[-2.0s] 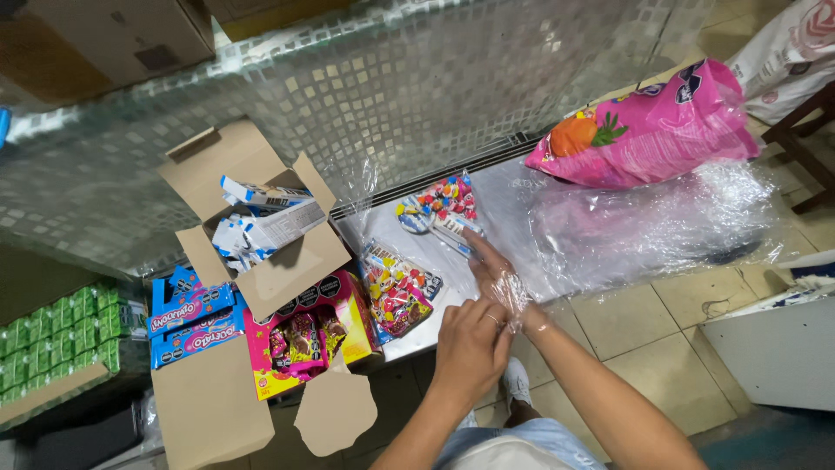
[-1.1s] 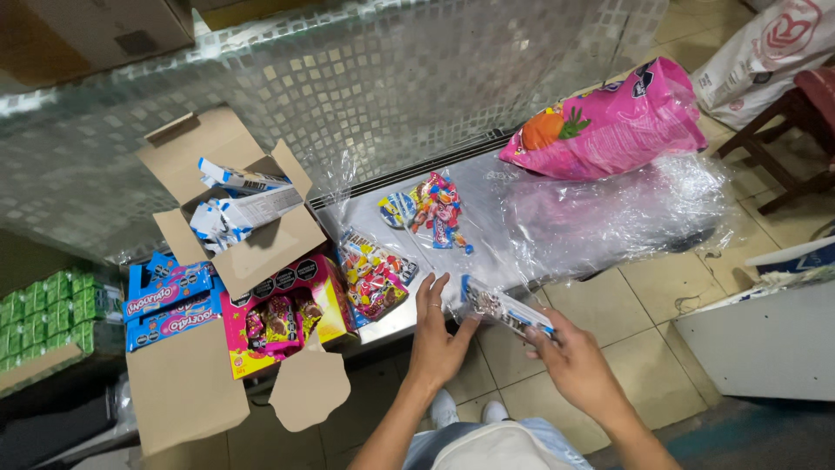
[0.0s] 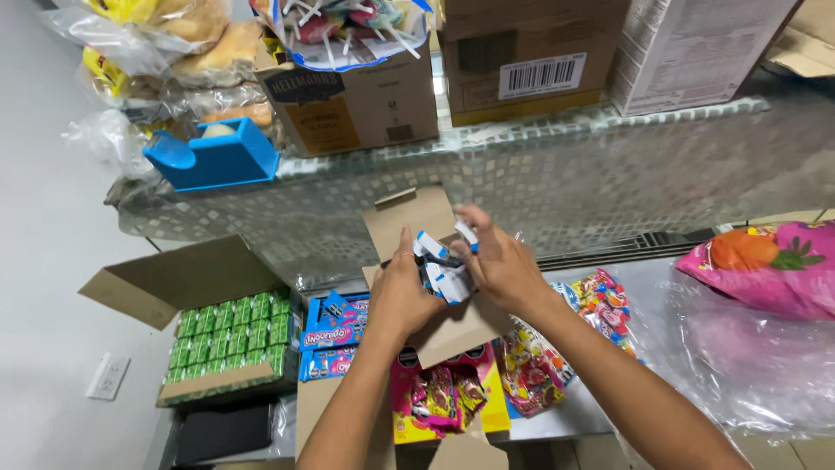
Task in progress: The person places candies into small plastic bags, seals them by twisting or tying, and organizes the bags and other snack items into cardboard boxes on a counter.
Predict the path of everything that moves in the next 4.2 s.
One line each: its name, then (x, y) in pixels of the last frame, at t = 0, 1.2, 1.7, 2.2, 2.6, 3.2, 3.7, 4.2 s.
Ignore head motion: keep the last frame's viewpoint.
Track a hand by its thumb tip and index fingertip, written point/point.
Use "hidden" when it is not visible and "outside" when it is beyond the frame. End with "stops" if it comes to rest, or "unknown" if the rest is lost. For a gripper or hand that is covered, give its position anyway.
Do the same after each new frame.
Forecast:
bunch of white and blue chocolate bars: (444, 270) (450, 277) (456, 262) (453, 263) (444, 264) (433, 276) (424, 278) (424, 278)
open cardboard chocolate box: (437, 281) (440, 286) (446, 286) (441, 285) (435, 286) (434, 289) (419, 288) (419, 288)
left hand: (441, 307)/(409, 233) (439, 302)/(430, 275) (447, 301)/(432, 288) (451, 302)/(432, 270) (458, 306)/(436, 268) (419, 281)/(417, 265) (403, 276)/(403, 242) outside/(643, 421)
right hand: (462, 253)/(461, 223) (440, 316)/(432, 248) (441, 306)/(439, 234) (439, 306)/(438, 233) (432, 302)/(433, 233) (424, 312)/(428, 257) (530, 360)/(539, 317) outside/(668, 465)

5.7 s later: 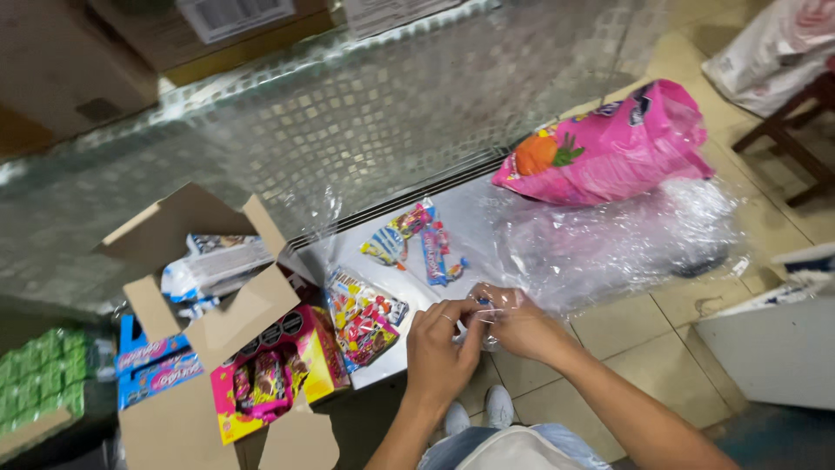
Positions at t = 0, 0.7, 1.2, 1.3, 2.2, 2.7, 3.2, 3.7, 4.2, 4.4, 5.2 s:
large pink candy bag: (607, 153) (588, 148) (571, 162) (570, 164) (577, 159) (584, 158) (591, 156) stops
clear plastic bag: (450, 274) (465, 261) (465, 261) (465, 261) (465, 261) (465, 261) (465, 261) (450, 286) (437, 282) (436, 281) (468, 262)
handful of small colorful candies: (491, 308) (760, 185) hidden hidden hidden hidden hidden hidden hidden hidden hidden
left hand: (482, 324)/(482, 319) (682, 150)/(685, 142) (588, 177)/(596, 136) (576, 169)/(567, 149) (591, 164)/(590, 163) (609, 179)/(592, 144) (539, 382)/(519, 317) (496, 369)/(488, 373) (487, 369)/(484, 371) (485, 355)/(475, 356) (501, 316)/(493, 338)
right hand: (490, 321)/(475, 319) (721, 194)/(714, 189) (652, 143)/(661, 113) (651, 147)/(658, 130) (670, 103)/(674, 103) (655, 171)/(645, 133) (643, 332)/(618, 331) (457, 297)/(435, 266) (415, 278)/(431, 276) (457, 332)/(466, 332) (727, 124)/(696, 128)

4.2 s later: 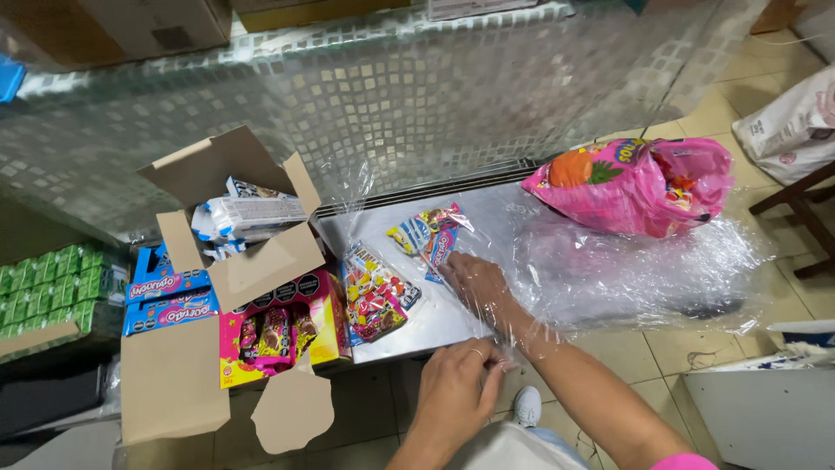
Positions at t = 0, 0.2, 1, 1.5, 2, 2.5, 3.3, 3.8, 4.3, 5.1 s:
clear plastic bag: (463, 281) (465, 279) (499, 267) (506, 266) (470, 278) (463, 275) stops
small orange wrapped candies: hidden hidden hidden hidden hidden hidden hidden (425, 273) (436, 267) (449, 286)
left hand: (503, 374)/(499, 375) (504, 359)/(492, 359) (524, 326)/(512, 346) (549, 326)/(539, 340) (547, 363)/(528, 368) (524, 364)/(507, 365) (515, 369)/(499, 369) (515, 373)/(497, 372) (513, 384)/(495, 385) (507, 359)/(488, 365)
right hand: (438, 274)/(452, 276) (473, 335)/(481, 336) (782, 178)/(748, 177) (573, 330)/(549, 325) (438, 260)/(424, 239) (421, 254)/(429, 256) (424, 271)/(427, 257) (412, 266)/(424, 264) (453, 251)/(447, 245) (454, 301)/(457, 305)

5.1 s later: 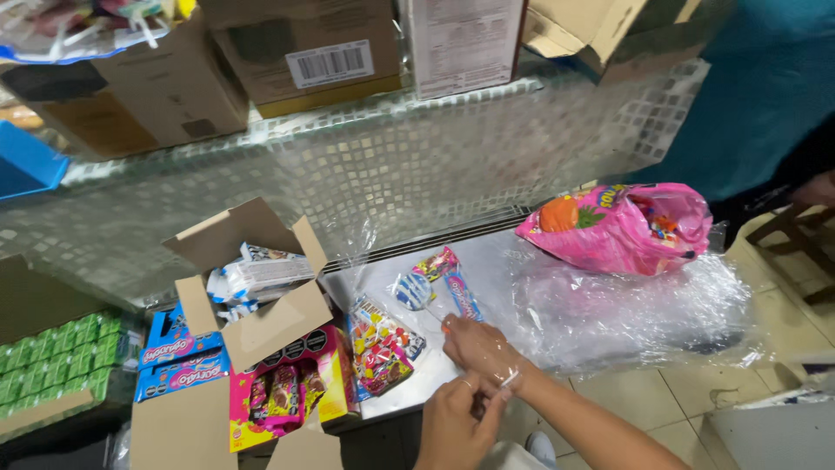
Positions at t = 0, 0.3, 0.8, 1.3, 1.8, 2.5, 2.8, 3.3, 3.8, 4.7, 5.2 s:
clear plastic bag: (459, 320) (468, 323) (472, 318) (468, 325) (459, 326) (457, 299) (500, 306) (472, 297) (449, 294) stops
blue striped lollipop: (412, 291) (412, 291) (412, 291) (412, 291) (409, 298) (468, 312) (505, 343) (529, 395) (597, 329) (298, 448) (302, 376)
blue and pink candy packet: (462, 296) (462, 296) (462, 296) hidden hidden hidden hidden (650, 415) (562, 446) outside outside
pink and yellow wrapped candy: (436, 265) (436, 265) (436, 265) (429, 265) (461, 277) (512, 295) (536, 304) (557, 340) hidden hidden (306, 394)
small orange wrapped candies: (447, 332) (640, 321) hidden hidden hidden hidden hidden hidden hidden hidden hidden
left hand: (507, 402)/(490, 410) (517, 379)/(502, 394) (550, 384)/(539, 401) (567, 404)/(561, 413) (415, 316)/(405, 310) (402, 263)/(402, 259) (444, 244)/(437, 255) (429, 237)/(425, 255) (414, 251)/(392, 230) (324, 432)/(331, 407) (230, 419)/(249, 404)
right hand: (453, 346)/(457, 350) (631, 324)/(618, 325) (658, 266)/(646, 264) (425, 333)/(417, 277) (424, 306)/(417, 287) (498, 336)/(483, 320) (521, 367)/(509, 335) (579, 396)/(552, 382) (603, 366)/(587, 359) (332, 459)/(281, 437) (313, 402)/(306, 403)

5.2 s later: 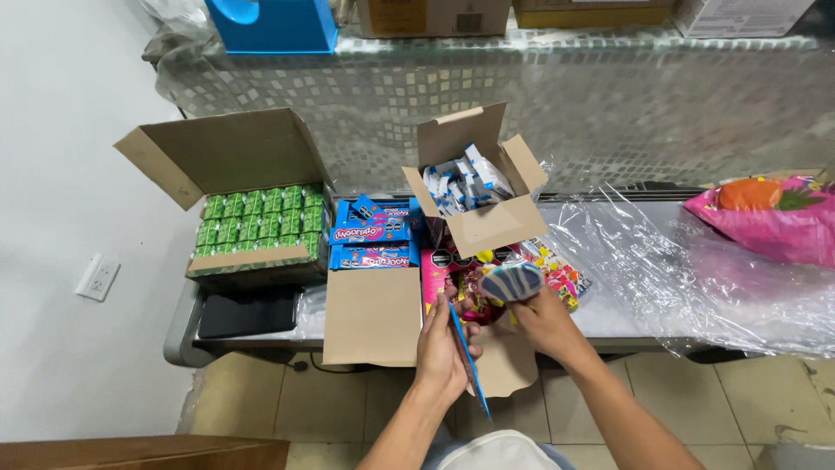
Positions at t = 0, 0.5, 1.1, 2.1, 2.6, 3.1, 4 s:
blue striped lollipop: (511, 282) (510, 283) (583, 287) outside (799, 173) outside hidden
blue and pink candy packet: (468, 359) (440, 361) (463, 313) hidden hidden (393, 190) hidden
left hand: (444, 302)/(454, 296) (457, 310)/(462, 303) (487, 316)/(493, 297) unknown
right hand: (512, 309)/(500, 309) (525, 306)/(504, 282) (552, 307)/(545, 304) outside (799, 196)/(803, 165) outside outside

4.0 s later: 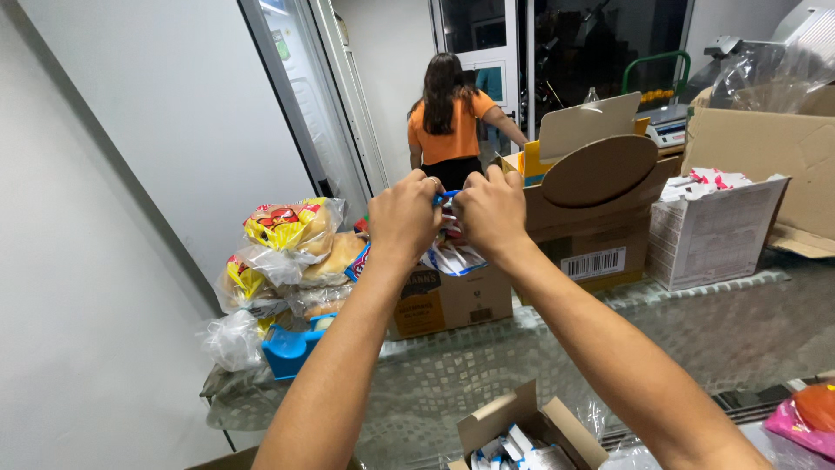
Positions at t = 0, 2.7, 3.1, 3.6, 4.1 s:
left hand: (438, 212)/(440, 204) outside outside outside outside
right hand: (456, 213)/(461, 211) outside outside outside outside

